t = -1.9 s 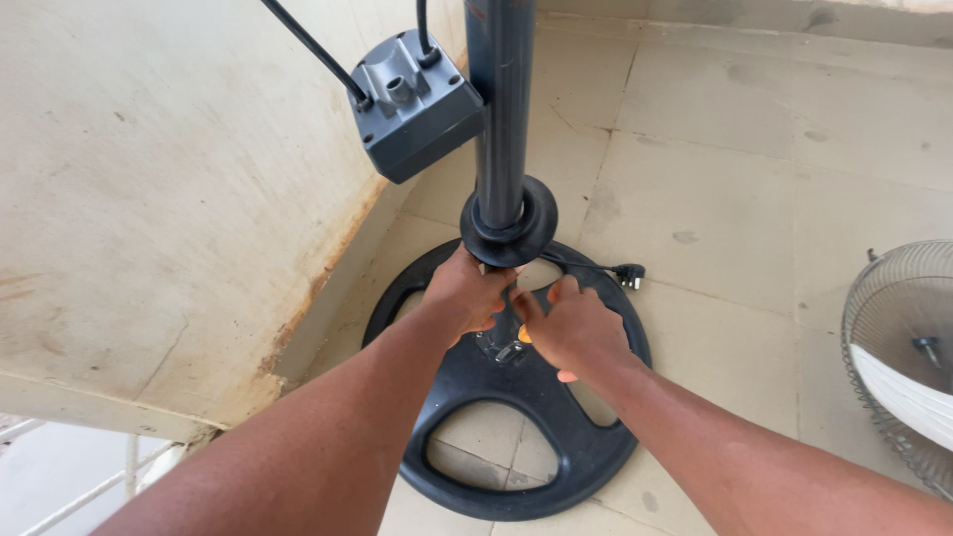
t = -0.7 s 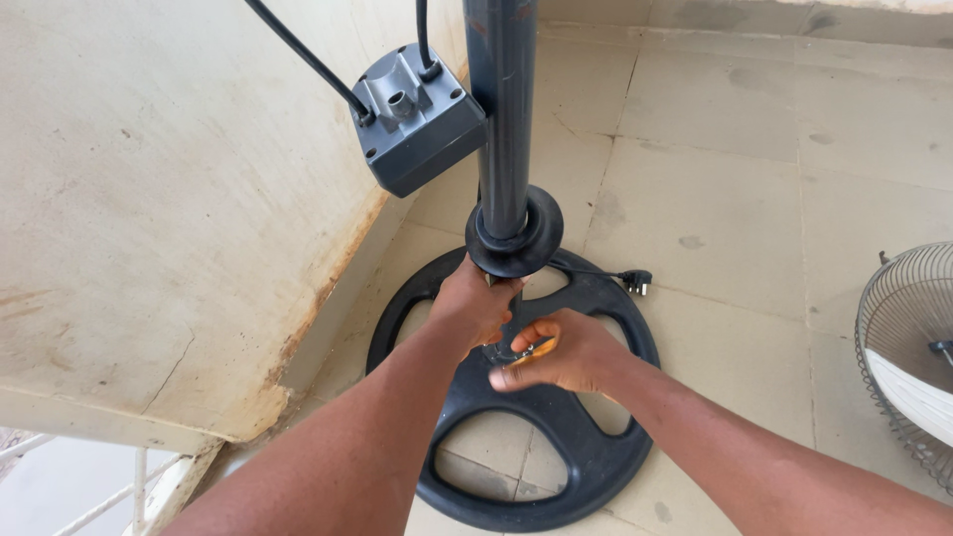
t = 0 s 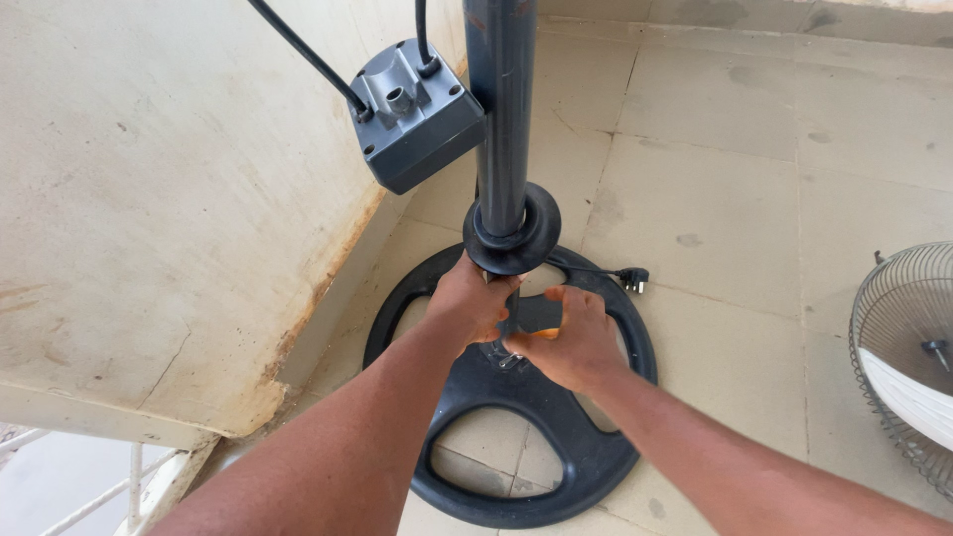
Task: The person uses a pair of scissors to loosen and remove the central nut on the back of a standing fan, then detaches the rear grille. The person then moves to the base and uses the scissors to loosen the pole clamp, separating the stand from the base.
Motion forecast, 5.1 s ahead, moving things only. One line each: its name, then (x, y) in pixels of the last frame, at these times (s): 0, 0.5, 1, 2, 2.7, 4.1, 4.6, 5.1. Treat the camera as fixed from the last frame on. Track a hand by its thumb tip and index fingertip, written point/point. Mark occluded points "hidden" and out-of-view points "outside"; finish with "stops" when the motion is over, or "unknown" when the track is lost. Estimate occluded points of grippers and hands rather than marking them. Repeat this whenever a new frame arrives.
orange-handled scissors: (542, 337) (535, 358) (551, 372) (622, 407) (610, 408) stops
left hand: (527, 277)/(505, 255) (528, 275)/(507, 255) (528, 274)/(507, 258) (520, 278)/(494, 275) (522, 275)/(505, 278) (524, 290)/(508, 277) (523, 277)/(513, 271) (522, 292)/(502, 275)
right hand: (527, 348)/(557, 299) (568, 365)/(526, 340) (534, 415)/(549, 337) (638, 451)/(607, 423) (499, 368)/(511, 365) (515, 362)/(512, 346) (510, 349)/(511, 340) (505, 355)/(498, 344)

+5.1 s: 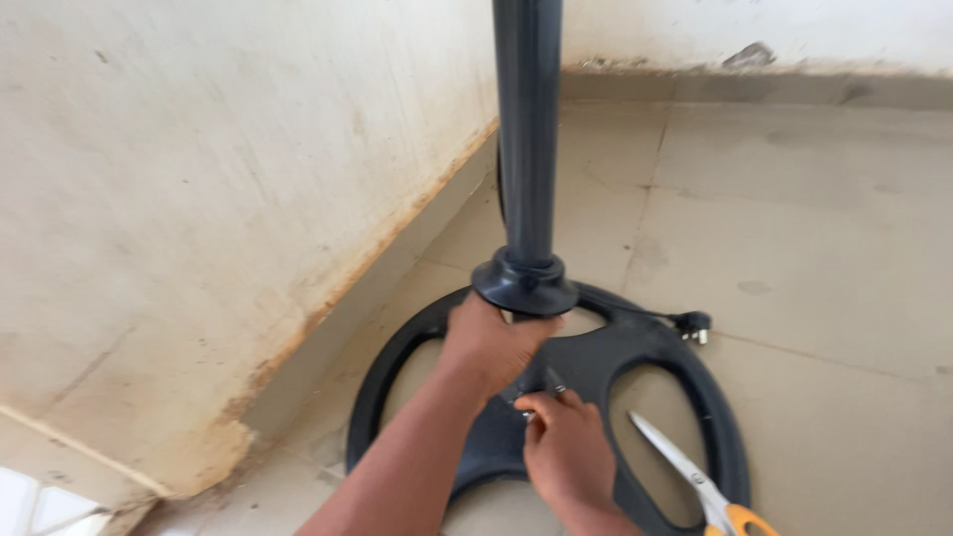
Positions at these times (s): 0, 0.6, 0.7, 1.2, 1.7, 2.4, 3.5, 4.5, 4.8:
left hand: (554, 318)/(527, 305) (580, 315)/(547, 299) (576, 321)/(544, 301) (562, 330)/(545, 309) (563, 326)/(548, 297) (565, 335)/(548, 304) stops
right hand: (529, 418)/(519, 403) (533, 423)/(525, 420) (533, 430)/(517, 423) (531, 427)/(523, 418) (515, 420)/(525, 421) (557, 405)/(563, 404) (550, 398)/(554, 389) (565, 400)/(555, 382) (551, 405)/(560, 397)

